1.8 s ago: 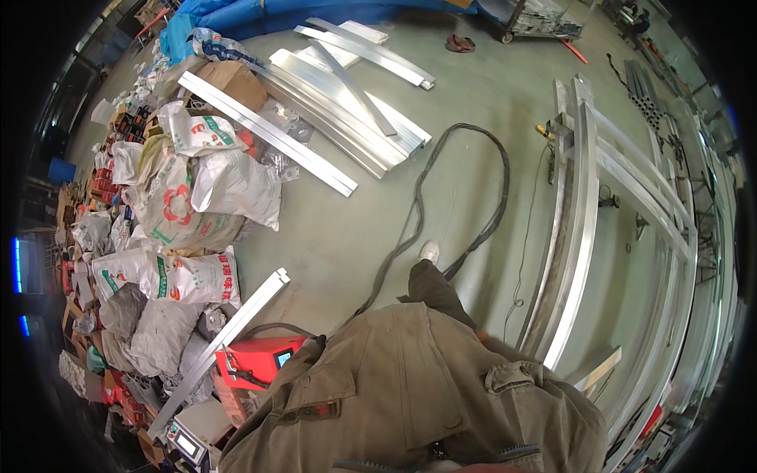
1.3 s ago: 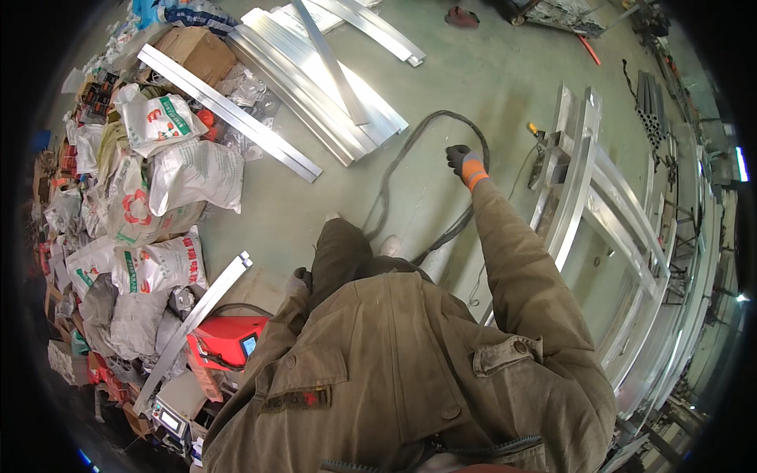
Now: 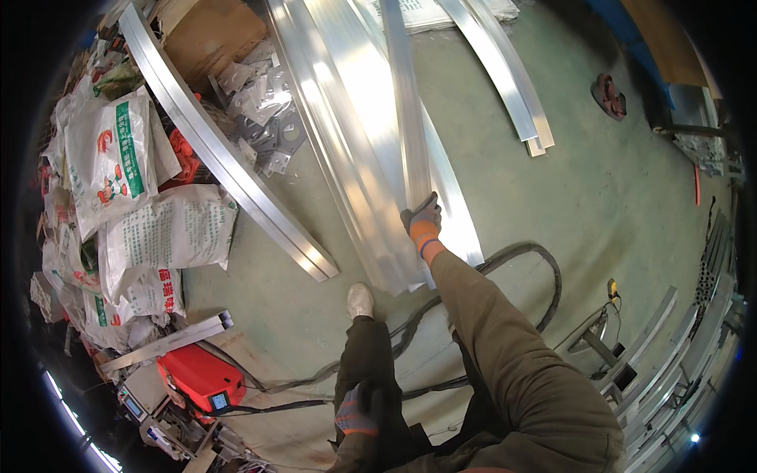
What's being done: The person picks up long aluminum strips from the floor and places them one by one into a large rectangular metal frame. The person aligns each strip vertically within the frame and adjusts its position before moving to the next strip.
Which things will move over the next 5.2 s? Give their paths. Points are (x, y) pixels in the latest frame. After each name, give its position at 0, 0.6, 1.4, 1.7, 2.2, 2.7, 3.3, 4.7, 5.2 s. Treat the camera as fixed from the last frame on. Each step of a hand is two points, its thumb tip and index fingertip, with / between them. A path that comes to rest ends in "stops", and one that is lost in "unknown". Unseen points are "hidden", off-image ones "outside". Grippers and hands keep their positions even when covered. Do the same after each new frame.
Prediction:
long narrow aluminum strip: (405, 89) (428, 143) (447, 171) (443, 128) (512, 63) hidden hidden outside outside
ribbed aluminum strip: (367, 95) (367, 95) (397, 159) (390, 145) (395, 112) (493, 70) hidden outside outside
left hand: (379, 393)/(364, 382) (391, 391)/(374, 379) (430, 254)/(416, 258) (411, 275)/(405, 260) (436, 376)/(422, 335) outside unknown
right hand: (403, 212)/(437, 195) (457, 231)/(468, 204) (443, 235)/(456, 217) (451, 265)/(458, 226) (519, 369)/(493, 299) unknown

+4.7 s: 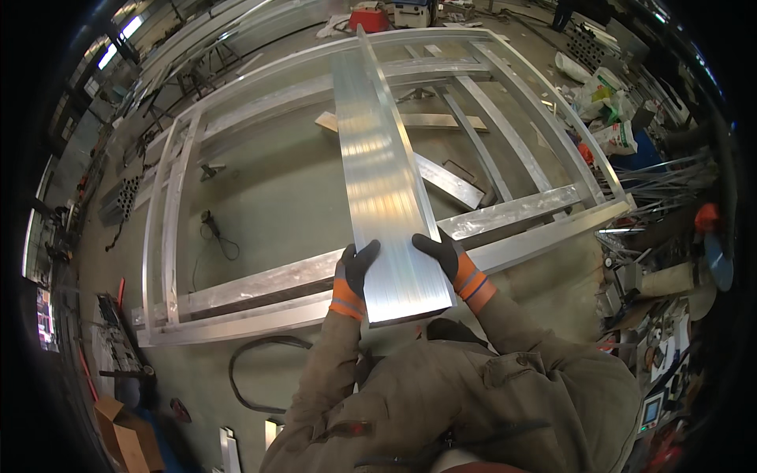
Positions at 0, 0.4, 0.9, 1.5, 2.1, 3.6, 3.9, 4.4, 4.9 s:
long narrow aluminum strip: (399, 136) (420, 125) (424, 151) (426, 159) (439, 164) (460, 144) (477, 129) (488, 109) (492, 100)
ribbed aluminum strip: (375, 160) (406, 142) (406, 164) (408, 161) (416, 154) (416, 156) (416, 152) (418, 148) (421, 145)
left hand: (367, 244)/(373, 241) (409, 238)/(411, 233) (424, 252)/(412, 248) (416, 245)/(384, 240) (436, 222)/(410, 214) stops
right hand: (412, 241)/(405, 230) (446, 228)/(441, 217) (455, 233)/(448, 231) (451, 241)/(450, 246) (467, 232)/(469, 226) (472, 230)/(486, 210) (486, 215)/(500, 196) (494, 202)/(506, 183) (497, 186)/(510, 169)

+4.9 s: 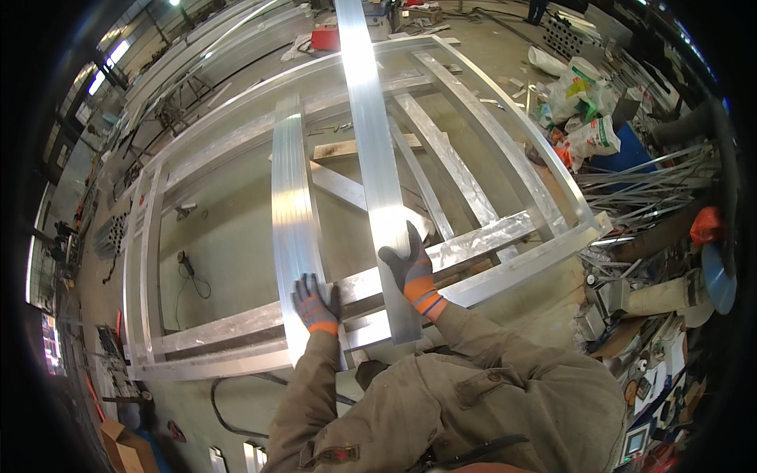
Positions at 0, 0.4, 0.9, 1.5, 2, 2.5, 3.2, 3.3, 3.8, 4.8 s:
long narrow aluminum strip: (374, 142) (384, 136) (394, 164) (436, 151) (525, 197) (509, 184) (436, 154) (442, 151) (443, 155) (526, 200)
left hand: (340, 289)/(317, 275) (391, 327)/(395, 313) (375, 348)/(366, 320) (412, 301)/(417, 293) (311, 305)/(288, 292) (451, 227)/(412, 188) (398, 127)/(412, 139) (412, 135)/(417, 143) (409, 157)/(417, 154) (310, 300)/(292, 292)
right hand: (383, 250)/(405, 225) (377, 251)/(394, 229) (374, 145)/(409, 111) (433, 232)/(435, 233) (524, 273)/(534, 269) (512, 297)/(518, 288) (494, 323)/(501, 308) (494, 323)/(501, 308) (493, 305)/(495, 302) (519, 277)/(532, 279)

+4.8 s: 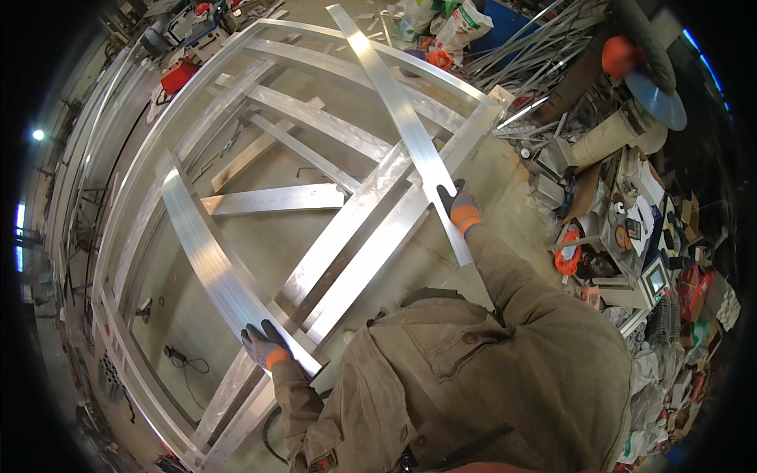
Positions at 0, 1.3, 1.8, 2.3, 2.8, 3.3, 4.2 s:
long narrow aluminum strip: (405, 116) (394, 119) (394, 120) (376, 116) (360, 123) (360, 103) (415, 113)
right hand: (437, 190)/(454, 184) (419, 237)/(440, 202) (420, 232)/(437, 206) (422, 233)/(436, 203) (426, 230)/(435, 199) (422, 224)/(435, 197) (448, 202)/(443, 191)

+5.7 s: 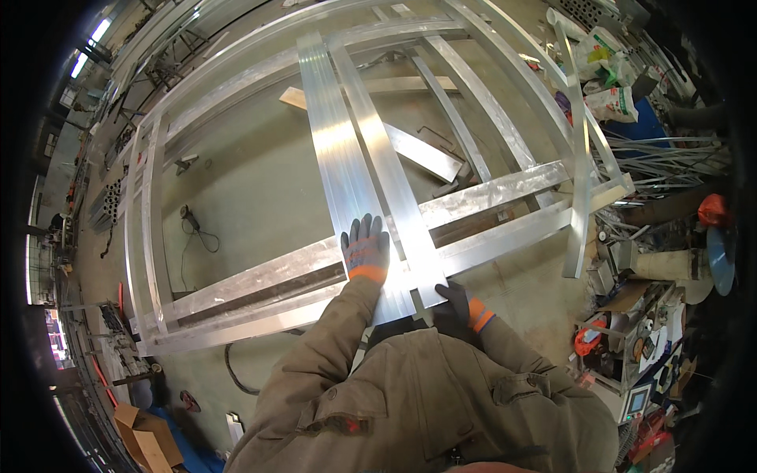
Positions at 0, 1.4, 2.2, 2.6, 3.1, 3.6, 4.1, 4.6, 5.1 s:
ribbed aluminum strip: (383, 160) (422, 150) (439, 143) stops
ribbed aluminum strip: hidden hidden hidden (369, 166) (383, 164) (402, 165) (416, 150) stops
left hand: (385, 236)/(377, 218) (379, 232)/(373, 217) (373, 232)/(364, 217) (370, 234)/(364, 219) stops
right hand: (437, 287)/(431, 289) (471, 276)/(466, 273) (394, 302)/(403, 301) (406, 299)/(409, 300) (427, 312)/(422, 309) (442, 298)/(436, 290) (443, 298)/(441, 288) (388, 317)/(389, 306) (411, 322)/(406, 306)

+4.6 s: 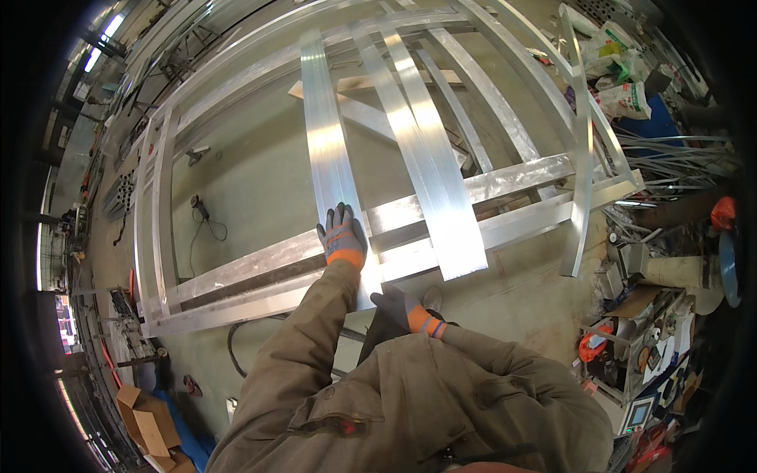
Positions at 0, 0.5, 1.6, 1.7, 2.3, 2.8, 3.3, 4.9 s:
ribbed aluminum strip: (328, 151) (325, 153) (332, 158) (326, 160) (307, 162) (316, 167) (316, 166) (323, 153)
ribbed aluminum strip: hidden (368, 153) (391, 144) stops
left hand: (355, 223)/(348, 206) (354, 224)/(349, 208) (342, 280)/(352, 288) (345, 284)/(369, 293) (324, 282)/(351, 280) (355, 285)/(338, 264) (366, 292)/(350, 262) (363, 290)/(374, 279)
right hand: (374, 307)/(377, 296) (397, 313)/(393, 297) (397, 310)/(408, 293) (379, 294)/(402, 264) (341, 287)/(355, 256) (348, 278)/(369, 248) (364, 276)/(371, 259) (376, 286)/(390, 268)

